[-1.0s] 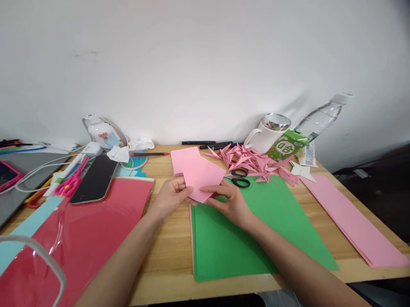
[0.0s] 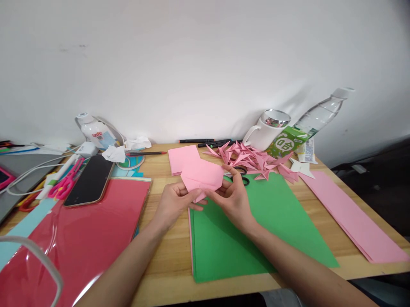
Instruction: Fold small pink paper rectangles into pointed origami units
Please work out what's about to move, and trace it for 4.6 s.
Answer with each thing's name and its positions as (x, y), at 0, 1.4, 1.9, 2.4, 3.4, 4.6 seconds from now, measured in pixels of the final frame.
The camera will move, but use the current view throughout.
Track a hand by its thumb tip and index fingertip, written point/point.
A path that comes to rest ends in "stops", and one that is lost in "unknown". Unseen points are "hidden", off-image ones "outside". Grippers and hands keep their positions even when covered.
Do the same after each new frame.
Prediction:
left hand: (205, 191)/(205, 188) (207, 191)/(208, 195) (216, 203)/(212, 199) (213, 204)/(211, 202) (204, 194)/(203, 190) (202, 196)/(200, 198)
right hand: (208, 191)/(221, 168) (207, 191)/(208, 180) (206, 191)/(208, 180) (207, 191)/(210, 180) (208, 195)/(208, 180) (207, 200)/(208, 182)

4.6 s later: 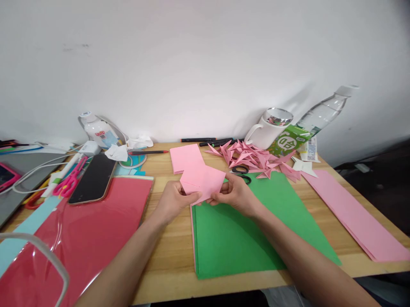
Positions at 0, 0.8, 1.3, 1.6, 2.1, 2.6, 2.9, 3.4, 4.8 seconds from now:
partly folded pink origami paper: (202, 182) (210, 181) (213, 179) (213, 175) (206, 175) (198, 179) (200, 177) (205, 176) (207, 178)
left hand: (204, 194)/(202, 196) (212, 200)/(208, 195) (208, 200)/(207, 194) (212, 201)/(210, 185) (200, 181)/(198, 182) (188, 172)/(188, 173) (197, 179)/(198, 173) (206, 186)/(208, 182) (210, 188)/(212, 192)
right hand: (210, 198)/(209, 181) (208, 193)/(209, 188) (209, 191)/(214, 183) (211, 188)/(214, 183) (214, 184)/(225, 177) (211, 191)/(202, 190) (206, 195)/(200, 192) (207, 192)/(213, 189) (208, 191)/(215, 183)

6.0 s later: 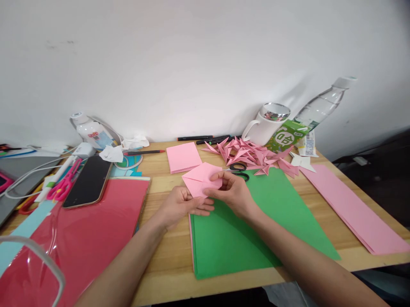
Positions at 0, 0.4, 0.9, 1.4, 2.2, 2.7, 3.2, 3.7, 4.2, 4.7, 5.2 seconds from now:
left hand: (211, 201)/(212, 199) (209, 196)/(211, 195) (204, 187)/(208, 189) (205, 188)/(208, 189) (206, 190)/(206, 192) (204, 188)/(203, 197) (204, 187)/(204, 193) (203, 186)/(203, 191) (204, 187)/(204, 189) (203, 186)/(202, 188) (197, 183)/(197, 181)
right hand: (204, 194)/(212, 182) (204, 195)/(216, 182) (207, 193)/(216, 176) (208, 191)/(218, 171) (202, 194)/(208, 173) (203, 196)/(208, 175) (202, 195)/(207, 176) (203, 193)/(206, 178) (202, 193)/(207, 180) (201, 192)/(205, 180) (209, 185)/(204, 174)

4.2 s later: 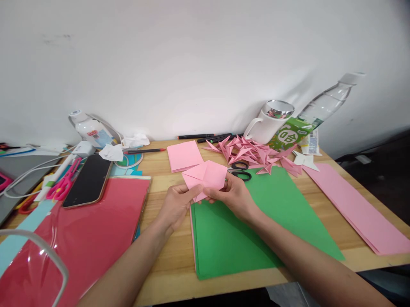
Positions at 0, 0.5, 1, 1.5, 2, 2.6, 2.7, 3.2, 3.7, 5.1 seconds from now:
partly folded pink origami paper: (204, 178) (203, 178) (198, 174) (202, 176) (202, 174) (202, 176) (205, 177) (196, 171) (209, 179) (197, 178)
left hand: (206, 186)/(206, 188) (205, 186)/(204, 187) (198, 183)/(198, 180) (205, 186)/(198, 195) (205, 185)/(200, 194) (204, 185)/(198, 198) (204, 186)/(199, 199) (197, 181)/(190, 195) (205, 195)/(202, 199) (190, 173)/(194, 172)
right hand: (204, 192)/(209, 179) (203, 192)/(207, 179) (211, 184)/(205, 173) (198, 199)/(194, 203) (196, 204)/(196, 202) (203, 197)/(201, 196) (201, 201)/(200, 197) (217, 181)/(217, 177) (206, 191)/(209, 183) (212, 190)/(198, 181)

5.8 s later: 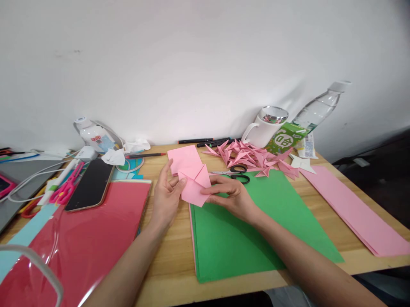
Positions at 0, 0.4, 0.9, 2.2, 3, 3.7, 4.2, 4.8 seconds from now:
partly folded pink origami paper: (195, 183) (197, 184) (202, 178) (206, 178) (206, 178) (207, 178) (203, 181) (200, 178)
left hand: (190, 178)/(179, 161) (190, 180)/(192, 175) (202, 189)/(200, 176) (209, 192)/(205, 183) (210, 193)/(207, 192) (210, 192)/(209, 190) (214, 196)/(212, 193) (209, 192)/(208, 192)
right hand: (204, 200)/(200, 196) (206, 201)/(203, 195) (209, 188)/(212, 186) (209, 189)/(210, 182) (210, 188)/(212, 183) (210, 188)/(212, 180) (208, 191)/(211, 184) (208, 194)/(208, 181)

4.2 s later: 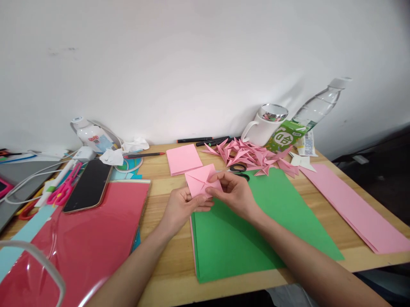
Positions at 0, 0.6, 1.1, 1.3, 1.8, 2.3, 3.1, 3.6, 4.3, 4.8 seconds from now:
partly folded pink origami paper: (202, 181) (199, 178) (197, 177) (195, 176) (195, 176) (200, 179) (202, 182) (202, 182) (199, 179) (197, 187)
left hand: (213, 196)/(212, 193) (208, 192)/(208, 191) (206, 190)/(205, 188) (204, 188)/(203, 185) (203, 189)/(202, 185) (209, 195)/(208, 190) (204, 188)/(206, 196) (206, 190)/(208, 197) (207, 194)/(201, 199) (196, 184)/(195, 192)
right hand: (207, 190)/(210, 184) (207, 194)/(208, 180) (212, 191)/(216, 171) (213, 188)/(215, 168) (213, 186)/(209, 169) (209, 193)/(206, 176) (207, 198)/(203, 184) (207, 199)/(205, 188) (210, 190)/(205, 180) (208, 189)/(207, 185)

